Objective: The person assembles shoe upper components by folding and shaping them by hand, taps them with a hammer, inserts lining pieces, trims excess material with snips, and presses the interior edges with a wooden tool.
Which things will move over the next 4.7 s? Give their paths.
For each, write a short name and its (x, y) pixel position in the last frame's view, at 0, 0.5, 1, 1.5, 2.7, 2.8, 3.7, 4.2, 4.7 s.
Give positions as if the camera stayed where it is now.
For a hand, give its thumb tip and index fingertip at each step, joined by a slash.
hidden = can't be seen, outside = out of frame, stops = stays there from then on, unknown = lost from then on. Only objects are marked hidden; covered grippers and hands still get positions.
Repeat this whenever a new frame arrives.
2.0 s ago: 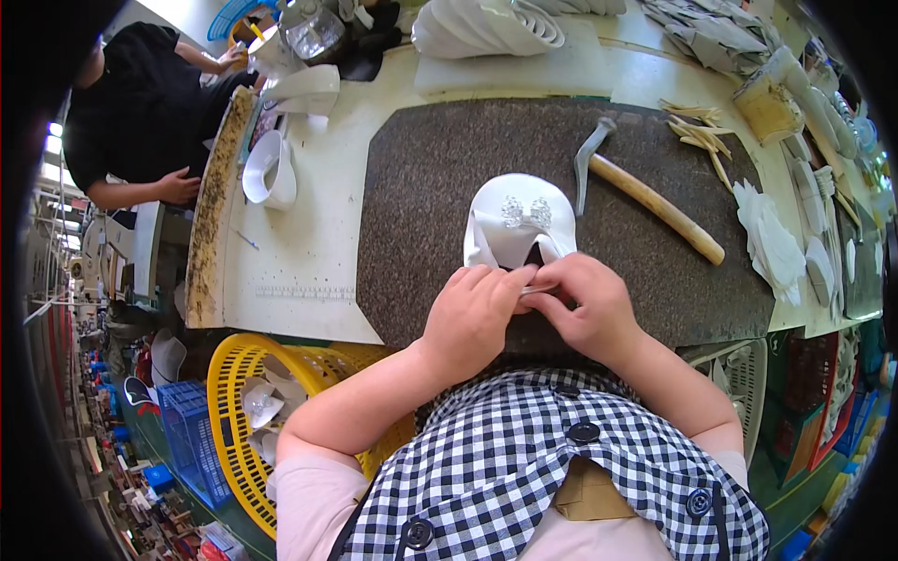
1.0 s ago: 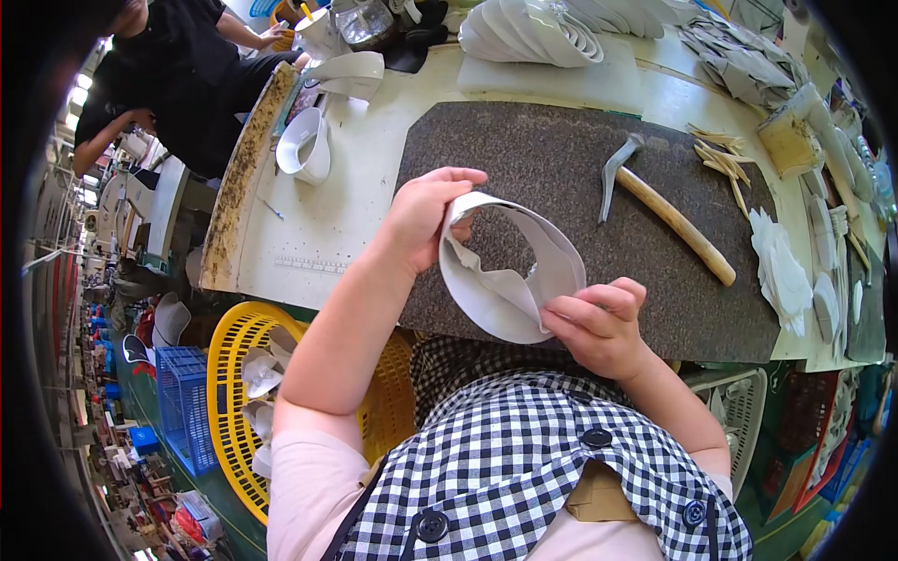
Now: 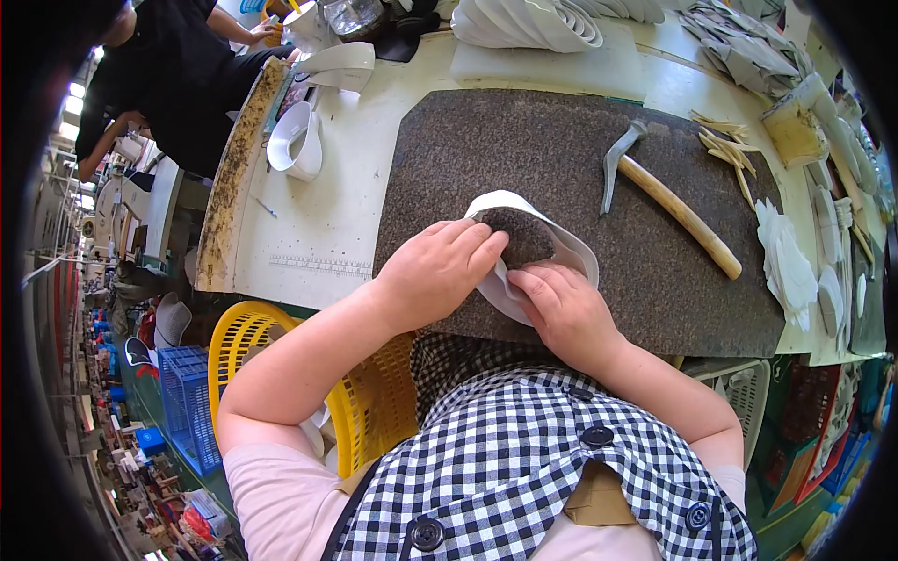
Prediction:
white shoe upper with rhinestone bow: (530, 255) (520, 255) (528, 251) (515, 255) (513, 270) (516, 269) (548, 250) (556, 253) (598, 255)
left hand: (481, 267)/(502, 238) (455, 272)/(466, 258) (507, 314)/(523, 277) (515, 301)/(528, 243) (495, 365)/(515, 330) (489, 385)/(507, 371) (546, 307)/(559, 266) (576, 329)/(579, 274) (583, 304)/(595, 267)
right hand: (524, 304)/(521, 284) (520, 311)/(525, 297) (542, 312)/(542, 278) (534, 292)/(530, 268) (555, 331)/(533, 318) (556, 333)/(535, 319) (591, 298)/(581, 268) (599, 312)/(585, 294) (643, 245)/(639, 215)

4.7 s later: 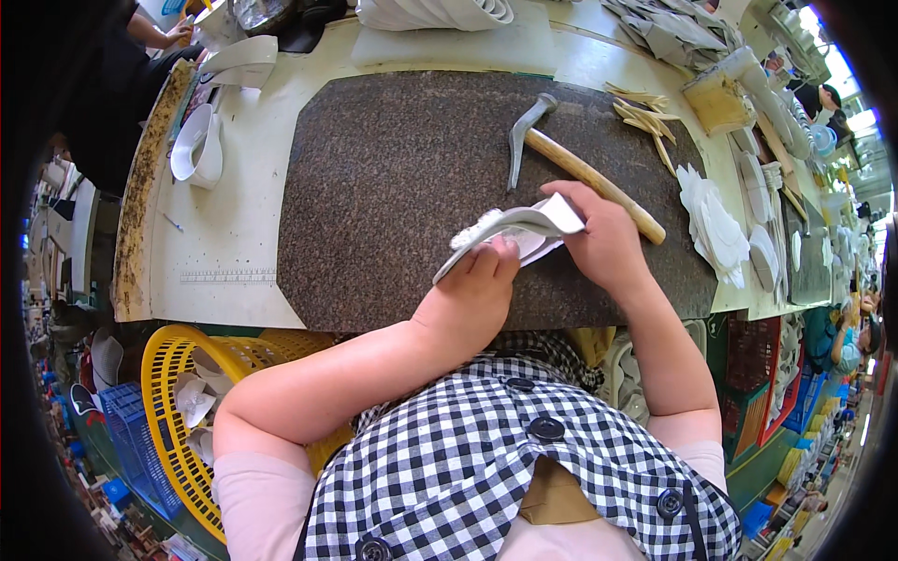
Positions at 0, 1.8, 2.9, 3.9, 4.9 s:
white shoe upper with rhinestone bow: (511, 234) (524, 216) (500, 198) (510, 198) (533, 236)
left hand: (500, 286)/(508, 246) (530, 264)/(541, 231) (448, 234)/(458, 218) (475, 223)/(487, 201) (469, 258)/(496, 233)
right hand: (559, 220)/(553, 189) (577, 229)/(575, 203) (494, 244)/(504, 238) (504, 234)/(508, 231) (538, 280)/(538, 262)

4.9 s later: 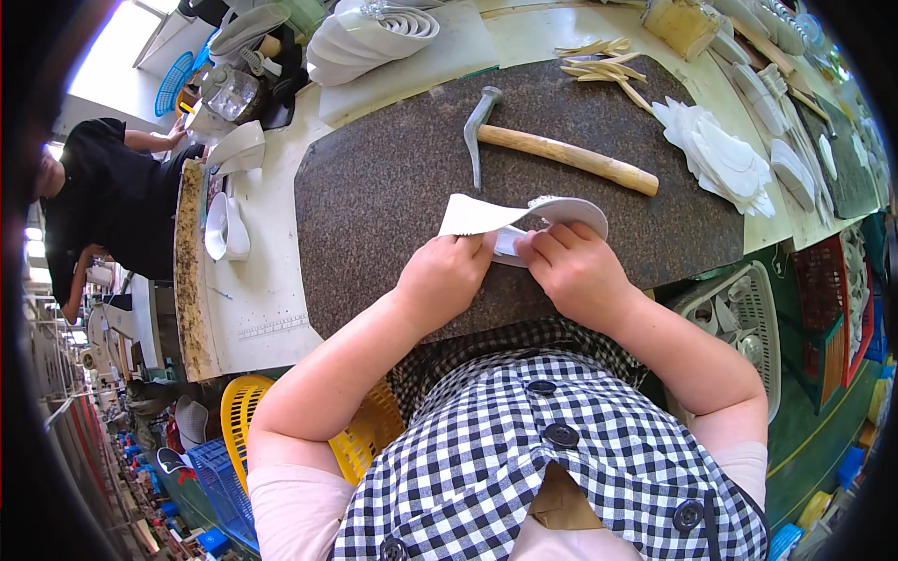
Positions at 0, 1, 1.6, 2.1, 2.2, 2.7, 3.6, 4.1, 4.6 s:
white shoe upper with rhinestone bow: (523, 226) (517, 226) (504, 239) (502, 237) (503, 236) (506, 237) (517, 246) (522, 237) (521, 248)
left hand: (470, 264)/(489, 233) (454, 279)/(459, 264) (452, 276)/(451, 261) (446, 274)/(446, 259) (445, 273)/(446, 258) (438, 291)/(444, 269) (489, 312)/(494, 272) (503, 292)/(506, 270) (500, 314)/(509, 271)
right hand: (538, 267)/(534, 250) (514, 267)/(495, 231) (495, 282)/(481, 251) (495, 279)/(482, 249) (495, 280)/(482, 250) (495, 282)/(480, 257) (549, 310)/(536, 271) (538, 294)/(527, 264) (555, 308)/(540, 286)

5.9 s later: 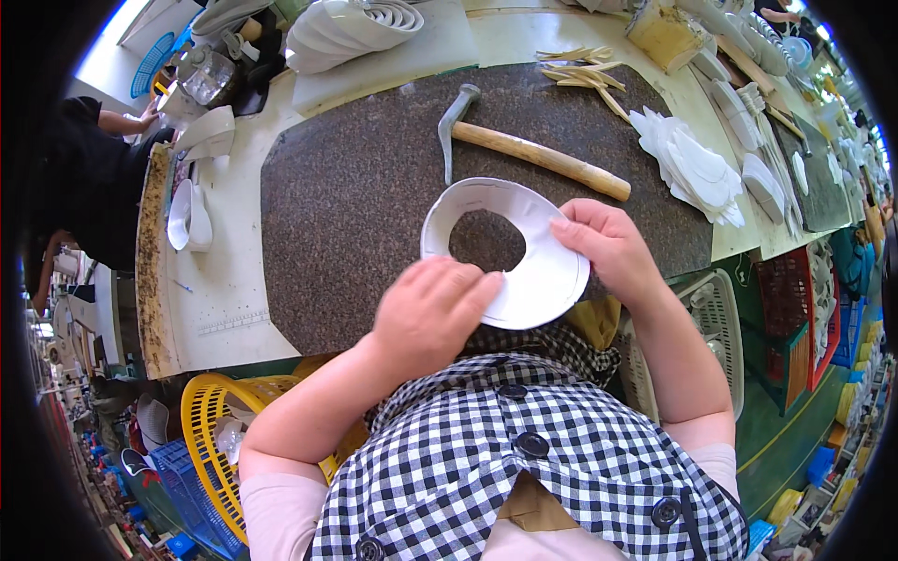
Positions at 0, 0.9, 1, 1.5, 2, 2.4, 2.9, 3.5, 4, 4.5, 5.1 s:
white shoe upper with rhinestone bow: (505, 252) (413, 221) (410, 222) (474, 249) (481, 272) (482, 276) (490, 285) (478, 281) (484, 283) (482, 267) (424, 291)
left hand: (482, 308)/(499, 280) (408, 210)/(394, 211) (405, 212)/(392, 213) (409, 266)/(402, 246) (427, 265)/(411, 248) (422, 252)/(410, 250) (429, 262)/(414, 259) (431, 260)/(414, 251) (416, 246)/(403, 244) (426, 256)/(416, 250) (413, 262)/(398, 254)
right hand: (558, 216)/(546, 228) (469, 299)/(447, 271) (466, 273)/(455, 243) (445, 231)/(446, 221) (459, 250)/(461, 243) (466, 252)/(467, 246) (471, 255)/(472, 254) (454, 255)/(456, 248) (457, 250)/(457, 250) (447, 262)/(444, 238) (440, 261)/(430, 247)

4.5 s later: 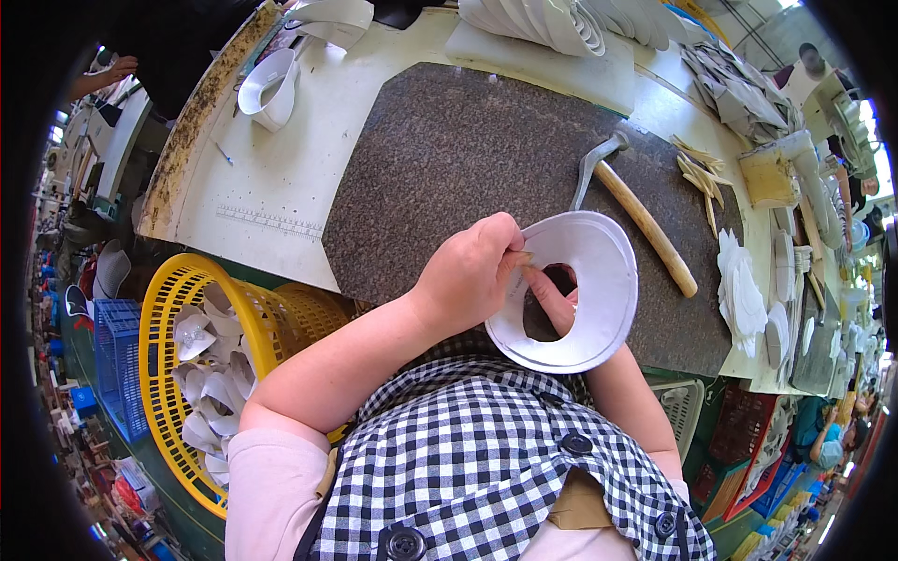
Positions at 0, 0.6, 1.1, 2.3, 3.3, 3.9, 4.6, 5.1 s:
white shoe upper with rhinestone bow: (561, 292) (497, 286) (463, 287) (467, 275) (577, 293) (573, 297) (567, 297) (498, 183)
left hand: (517, 256)/(516, 247) (500, 255)/(492, 241) (484, 252)/(478, 243) (473, 229)/(467, 233) (518, 291)/(520, 279) (537, 247)/(525, 259) (563, 397)/(544, 348) (473, 166)/(466, 177)
right hand: (528, 271)/(534, 248) (521, 266)/(521, 250) (504, 266)/(509, 243) (509, 264)/(514, 253) (559, 247)/(550, 249) (549, 256)/(548, 246) (564, 229)/(564, 244) (617, 206)/(633, 177)

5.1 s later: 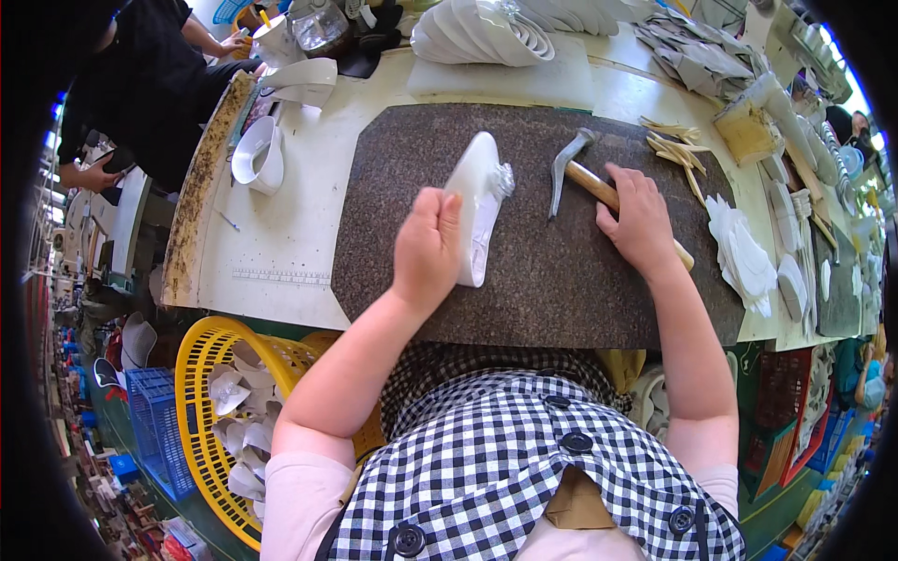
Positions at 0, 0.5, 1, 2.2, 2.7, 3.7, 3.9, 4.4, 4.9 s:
white shoe upper with rhinestone bow: (477, 208) (476, 207) (477, 210) (478, 208) (476, 190) (456, 285) (459, 297) (458, 301) (450, 292)
hammer with wooden handle: (613, 199) (571, 246) (541, 231) (552, 290) (574, 255) (551, 302) (548, 316) (553, 327) (536, 282)
left hand: (451, 198)/(449, 209) (452, 197)/(449, 209) (453, 201)/(448, 214) (482, 167)/(464, 177) (453, 204)/(443, 201) (445, 285)/(444, 288) (440, 314)/(443, 308) (442, 327)/(441, 309) (426, 288)/(435, 295)
right hand: (598, 202)/(608, 171) (559, 265)/(569, 246) (544, 252)/(557, 242) (541, 296)/(555, 283) (553, 268)/(570, 262) (543, 306)/(556, 298) (533, 322)/(547, 311) (533, 335)/(543, 322) (519, 298)/(535, 289)

